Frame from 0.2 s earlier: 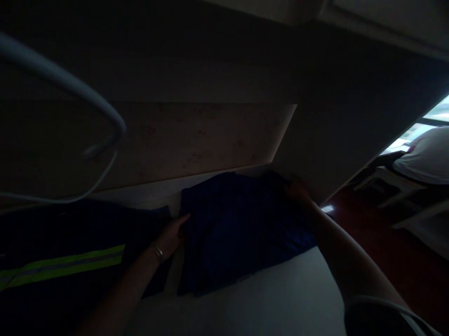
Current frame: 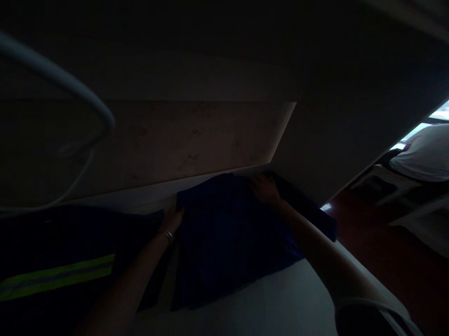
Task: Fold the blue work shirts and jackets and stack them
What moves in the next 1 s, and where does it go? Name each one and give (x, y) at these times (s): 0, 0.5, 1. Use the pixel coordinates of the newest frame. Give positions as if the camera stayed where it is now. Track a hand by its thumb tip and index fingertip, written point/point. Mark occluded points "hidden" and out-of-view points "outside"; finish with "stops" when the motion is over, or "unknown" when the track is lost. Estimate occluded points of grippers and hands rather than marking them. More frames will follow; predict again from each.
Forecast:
dark blue work jacket: (235, 238) (226, 244) (241, 241)
left hand: (187, 207)/(189, 207) (185, 205)/(183, 194) (227, 254)/(229, 235)
right hand: (251, 185)/(250, 178) (224, 189)/(222, 180) (213, 209)/(211, 197)

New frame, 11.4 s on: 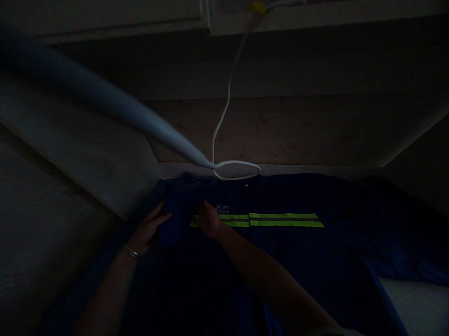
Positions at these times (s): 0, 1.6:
left hand: (173, 214)/(171, 202) (212, 216)/(206, 205)

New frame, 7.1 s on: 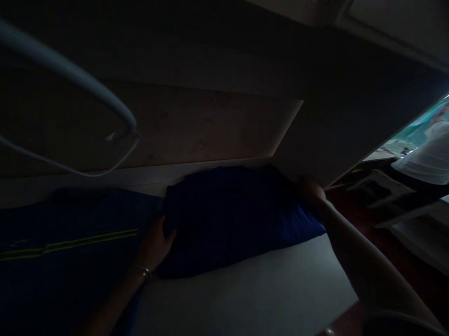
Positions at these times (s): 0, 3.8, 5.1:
navy jacket with wide reflective stripe: (235, 219) (276, 220) (276, 220)
blue shirt with thin yellow stripes: (56, 275) (95, 328) (153, 301)
right hand: (292, 181)/(291, 179) (212, 155)/(217, 156) (206, 234)/(205, 225)

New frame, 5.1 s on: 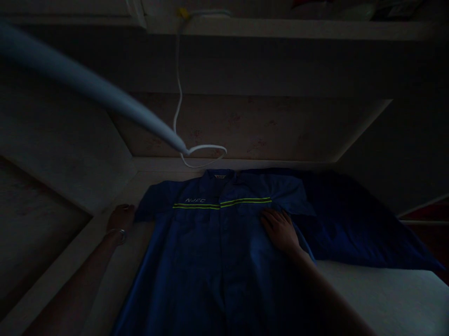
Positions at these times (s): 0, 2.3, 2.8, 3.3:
right hand: (263, 220)/(260, 213) (295, 187)/(296, 188) (267, 192)/(260, 181) (256, 206)/(253, 198)

